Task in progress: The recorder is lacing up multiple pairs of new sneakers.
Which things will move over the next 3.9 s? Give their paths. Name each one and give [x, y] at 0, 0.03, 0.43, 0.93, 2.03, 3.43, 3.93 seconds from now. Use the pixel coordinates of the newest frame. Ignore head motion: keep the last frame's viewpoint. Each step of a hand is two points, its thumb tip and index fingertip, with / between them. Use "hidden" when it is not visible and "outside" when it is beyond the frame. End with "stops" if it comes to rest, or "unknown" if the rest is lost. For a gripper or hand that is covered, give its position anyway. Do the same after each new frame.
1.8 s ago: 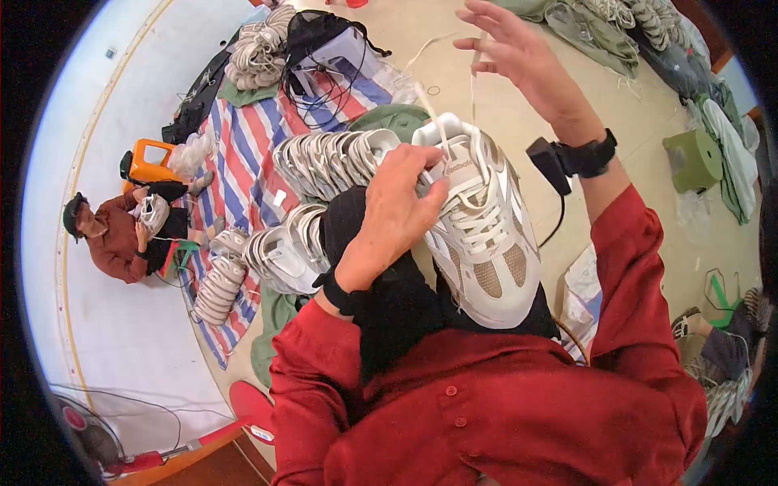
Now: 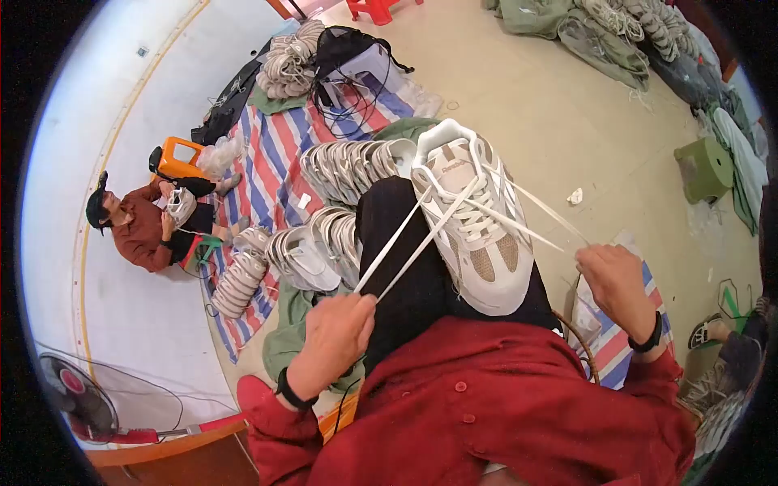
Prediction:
flat white shoelace: [469, 204] [469, 204] [463, 210] [457, 198] [465, 211] [469, 225] [460, 212]
left hand: [371, 312]/[373, 305] [368, 322]/[370, 316] [332, 342]/[343, 329] [273, 188]/[273, 176] [435, 202]/[439, 192] [361, 385]/[370, 378] [275, 235]/[277, 225]
right hand: [583, 267]/[583, 260] [585, 272]/[583, 264] [551, 323]/[541, 320] [568, 48]/[565, 47] [489, 218]/[485, 204] [560, 364]/[564, 359] [634, 201]/[629, 201]

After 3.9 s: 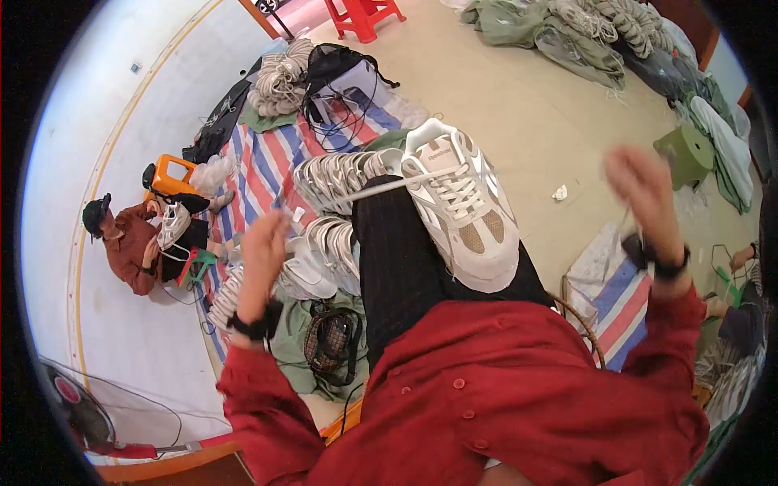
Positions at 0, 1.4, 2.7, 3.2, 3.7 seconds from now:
left hand: [282, 228]/[283, 219] [441, 195]/[437, 191] [318, 321]/[317, 316] [365, 387]/[369, 382] [278, 212]/[275, 209]
right hand: [609, 168]/[605, 171] [466, 195]/[469, 187] [610, 243]/[611, 242] [605, 326]/[609, 322] [583, 54]/[585, 57]

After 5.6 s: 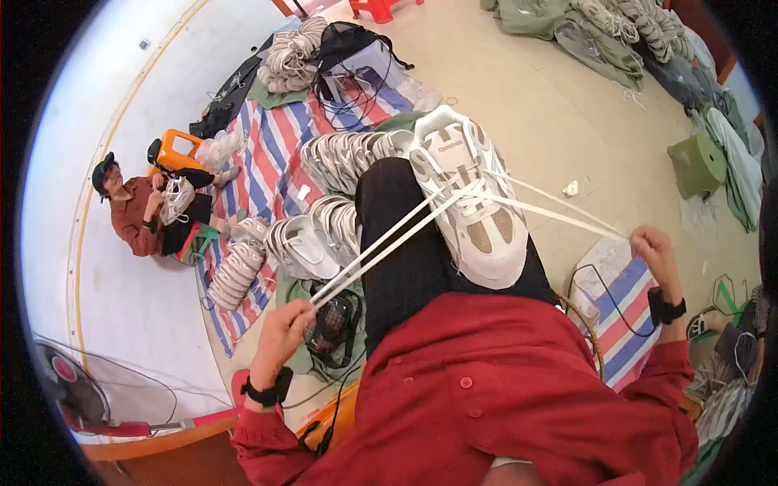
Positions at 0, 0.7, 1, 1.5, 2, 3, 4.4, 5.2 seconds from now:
white and beige sneaker upper: [468, 199] [468, 217] [466, 224] [467, 211] [468, 209] [469, 201] [467, 202] [467, 214]
flat white shoelace: [469, 196] [471, 212] [466, 221] [470, 201] [466, 202] [469, 199] [471, 199] [469, 206]
left hand: [310, 314]/[310, 314] [372, 379]/[373, 370] [354, 378]/[355, 371] [314, 336]/[316, 337] [282, 266]/[283, 268] [451, 199]/[454, 185] [287, 316]/[291, 314] [253, 260]/[257, 259]
right hand: [632, 240]/[633, 244] [606, 329]/[613, 325] [614, 340]/[618, 334] [625, 347]/[627, 342] [682, 236]/[682, 229] [486, 187]/[479, 179] [669, 238]/[667, 248] [673, 150]/[679, 169]

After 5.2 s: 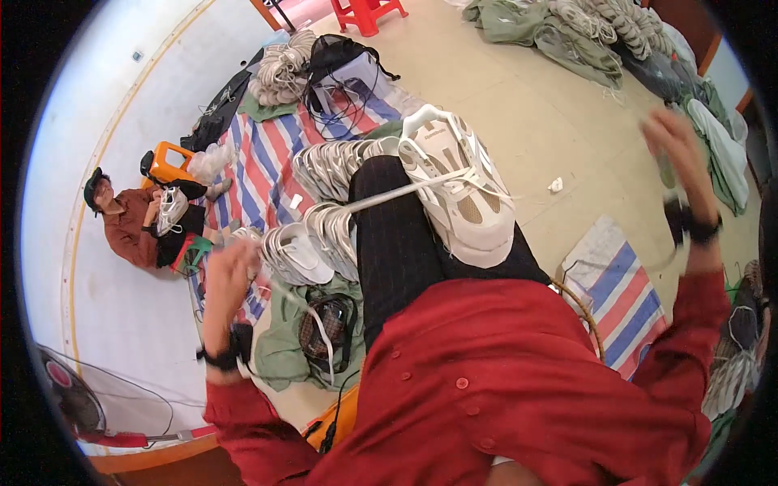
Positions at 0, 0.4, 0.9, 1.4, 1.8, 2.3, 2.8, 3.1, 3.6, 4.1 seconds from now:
white and beige sneaker upper: [457, 187] [459, 184] [458, 185] [457, 184] [458, 184] [454, 187] [462, 186] [467, 194] [449, 185] [473, 182]
flat white shoelace: [458, 180] [461, 178] [457, 181] [460, 178] [462, 176] [462, 192] [468, 185] [475, 194] [456, 180] [458, 184]
left hand: [251, 249]/[255, 249] [360, 187]/[363, 170] [447, 190]/[450, 180] [449, 190]/[444, 187] [453, 192]/[450, 188] [266, 301]/[267, 294] [232, 331]/[239, 338] [223, 392]/[233, 398] [273, 244]/[274, 249] [398, 197]/[394, 173]
right hand: [646, 123]/[655, 141] [503, 78]/[498, 71] [475, 181]/[471, 173] [481, 203]/[481, 193] [481, 201]/[481, 191] [627, 233]/[631, 232] [692, 210]/[684, 217] [716, 300]/[713, 306] [703, 167]/[705, 170] [487, 118]/[479, 109]

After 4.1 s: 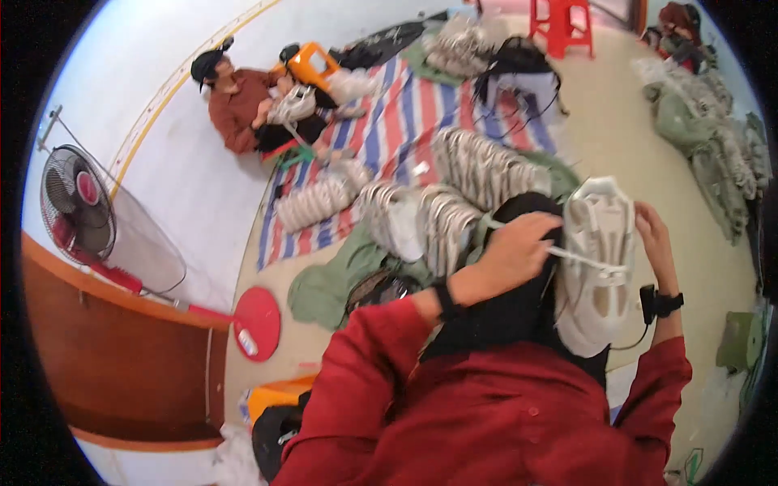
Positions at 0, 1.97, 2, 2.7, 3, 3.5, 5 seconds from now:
white and beige sneaker upper: [597, 265] [600, 280] [598, 276] [601, 270] [601, 270] [601, 271] [592, 261]
left hand: [546, 245]/[556, 222] [492, 247]/[499, 225] [508, 251]/[517, 228] [551, 260]/[559, 256] [534, 241]/[545, 235] [457, 243]/[460, 239] [353, 253]/[354, 253]
right hand: [640, 219]/[637, 205] [639, 220]/[625, 208] [638, 222]/[623, 210] [621, 284]/[626, 272] [622, 283]/[626, 274] [630, 268]/[631, 270] [641, 415]/[641, 415]

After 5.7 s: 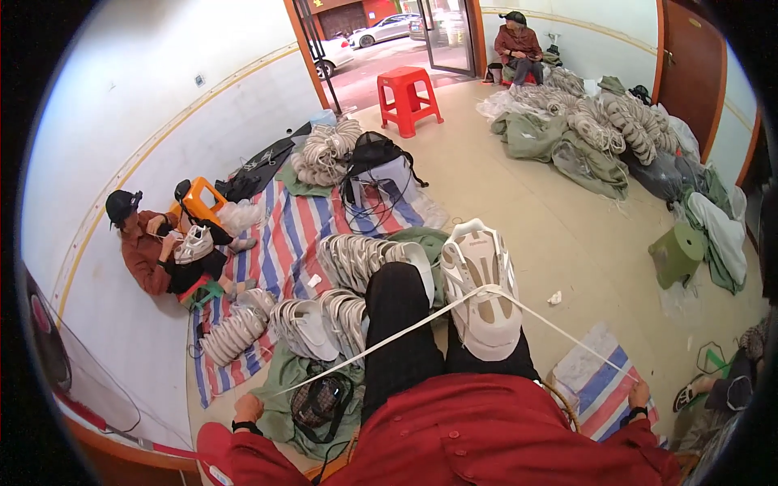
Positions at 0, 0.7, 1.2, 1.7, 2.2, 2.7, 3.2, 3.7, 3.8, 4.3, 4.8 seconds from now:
white and beige sneaker upper: [481, 290] [498, 284] [494, 277] [496, 284] [493, 286] [500, 288] [482, 289] stops
flat white shoelace: [486, 289] [498, 282] [496, 275] [497, 281] [496, 283] [501, 285] [485, 287] [484, 294] stops
left hand: [261, 400]/[255, 404] [267, 409]/[268, 409] [264, 416]/[265, 417] [263, 415]/[262, 413] [262, 416]/[261, 415] [269, 405]/[269, 404] [316, 312]/[318, 306] [453, 287]/[456, 283] [452, 293]/[454, 289] stops
right hand: [633, 385]/[634, 386] [616, 338]/[617, 335] [604, 312]/[604, 307] [615, 328]/[615, 323] [634, 371]/[636, 365] [649, 386]/[650, 377] [548, 295]/[544, 293] [510, 291]/[509, 291] [512, 292]/[510, 292] [510, 284]/[508, 280] [514, 284]/[509, 278]

